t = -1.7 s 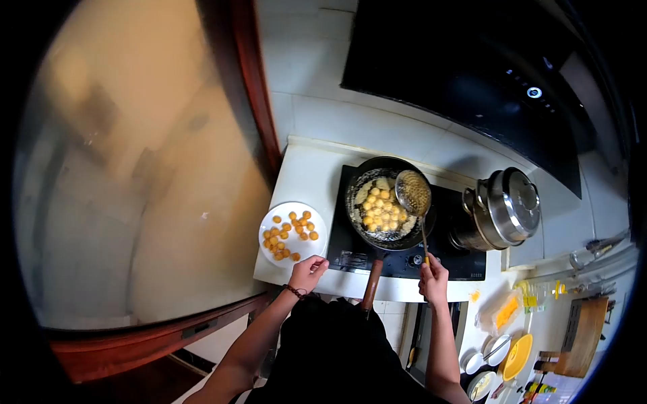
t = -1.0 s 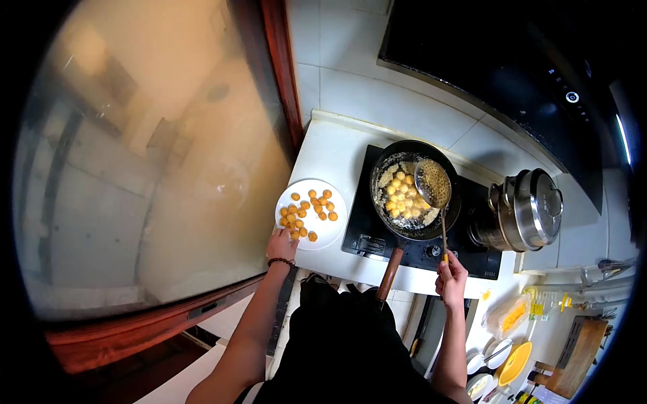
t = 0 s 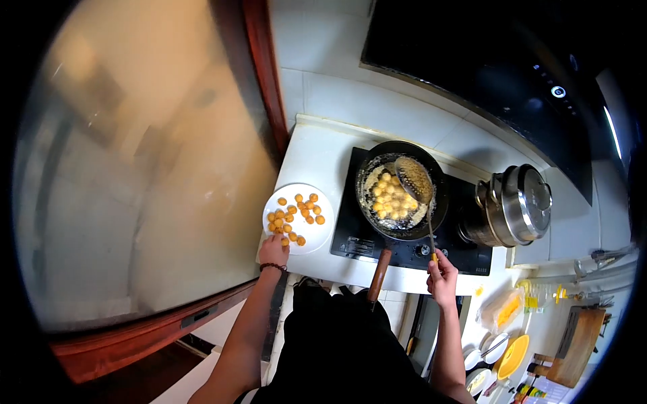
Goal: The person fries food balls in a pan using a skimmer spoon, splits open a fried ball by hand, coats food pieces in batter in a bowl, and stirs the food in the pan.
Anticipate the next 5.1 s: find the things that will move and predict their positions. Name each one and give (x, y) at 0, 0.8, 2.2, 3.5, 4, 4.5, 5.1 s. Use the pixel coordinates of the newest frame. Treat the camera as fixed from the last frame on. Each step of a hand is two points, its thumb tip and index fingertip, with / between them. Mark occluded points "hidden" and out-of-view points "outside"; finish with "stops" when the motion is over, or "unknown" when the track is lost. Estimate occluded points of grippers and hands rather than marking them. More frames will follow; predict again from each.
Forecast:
metal skimmer spoon with yellow handle: (428, 207) (433, 212) (433, 217) (487, 298) (511, 387) (510, 374) (509, 373)
left hand: (288, 247)/(283, 239) (288, 249)/(284, 241) (291, 248)/(286, 240) (455, 320)/(460, 313) (495, 386)/(495, 382) (502, 385)/(500, 382) (496, 379)/(493, 377)
right hand: (430, 263)/(432, 250) (434, 269)/(437, 256) (432, 278)/(436, 265) (466, 355)/(473, 344) outside/(495, 403) (496, 394)/(500, 391) (497, 393)/(503, 391)

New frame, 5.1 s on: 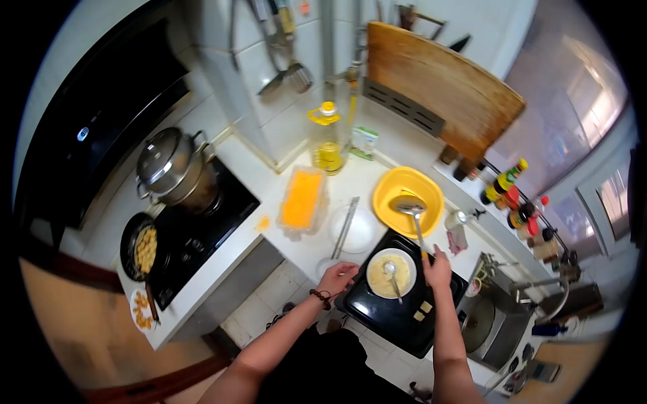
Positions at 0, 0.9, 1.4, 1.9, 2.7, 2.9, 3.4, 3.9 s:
golden fried ball: (148, 320) (148, 320) (148, 320) (150, 317) (117, 318) (108, 318) stops
left hand: (355, 268)/(356, 267) (161, 360)/(165, 357) (147, 349)/(150, 348) (149, 344)/(152, 343) (111, 324)/(110, 319) (100, 325)/(99, 319) stops
right hand: (425, 258)/(436, 245) (156, 357)/(156, 355) (143, 325)/(141, 318) (143, 319)/(143, 316) (109, 321)/(107, 317) (101, 322)/(97, 317) (93, 321)/(89, 319) (95, 322)/(92, 320)

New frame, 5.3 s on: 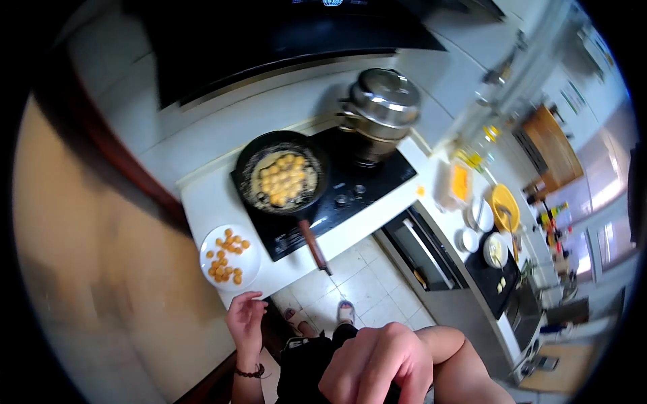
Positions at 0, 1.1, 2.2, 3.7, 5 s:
golden fried ball: hidden hidden (562, 329) (450, 338) (408, 331)
left hand: (261, 303)/(257, 295) (482, 332)/(474, 322) (472, 328)/(463, 317) (456, 349)/(448, 329) (403, 343)/(402, 324)

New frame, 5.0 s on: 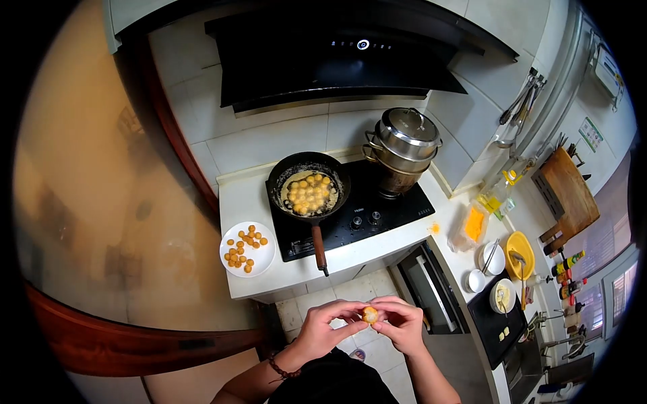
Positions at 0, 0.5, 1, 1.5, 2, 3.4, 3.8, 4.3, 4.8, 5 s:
golden fried ball: (370, 315) (361, 317) (351, 317) (350, 318) (348, 319) hidden hidden hidden hidden hidden
left hand: (363, 325)/(365, 305) (354, 329)/(356, 309) (344, 327)/(345, 307) (342, 330)/(343, 310) (340, 331)/(341, 312) (419, 346)/(424, 336) (472, 370)/(475, 365) (494, 382)/(493, 380) (527, 354)/(527, 353) (531, 348)/(530, 346)
right hand: (371, 322)/(372, 305) (363, 324)/(361, 309) (354, 325)/(354, 308) (352, 326)/(352, 309) (351, 327)/(351, 311) outside (510, 403)/(510, 395) (493, 396)/(492, 394) (527, 366)/(525, 364) (532, 358)/(530, 356)

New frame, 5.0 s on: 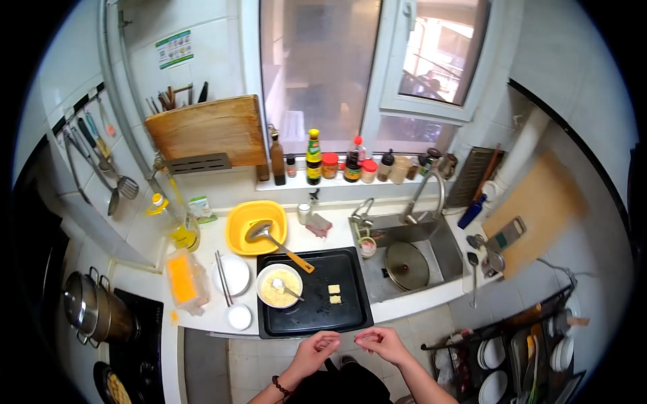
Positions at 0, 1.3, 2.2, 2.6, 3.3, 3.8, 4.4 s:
left hand: (338, 344)/(338, 336) outside (426, 266)/(426, 266) (417, 235)/(421, 238) (411, 254)/(411, 253) (416, 246)/(416, 245) (420, 260)/(418, 258)
right hand: (359, 343)/(357, 338) outside (446, 248)/(443, 247) (430, 217)/(427, 208) (412, 251)/(411, 250) (428, 216)/(426, 216) (426, 253)/(425, 249)

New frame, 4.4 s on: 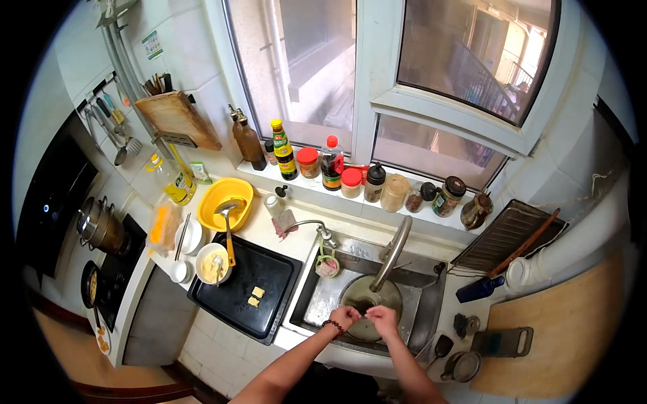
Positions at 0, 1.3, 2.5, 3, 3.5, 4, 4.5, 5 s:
left hand: (356, 317)/(358, 313) (344, 335)/(345, 323) (178, 379)/(181, 378) (152, 379)/(155, 379) (116, 348)/(119, 348) (100, 335)/(104, 335) (97, 324)/(101, 325) (98, 321)/(101, 323)
right hand: (368, 314)/(370, 309) (354, 325)/(359, 317) (176, 370)/(173, 362) (147, 351)/(144, 347) (119, 324)/(118, 322) (108, 318)/(109, 317) (97, 321)/(101, 319) (97, 318)/(100, 317)

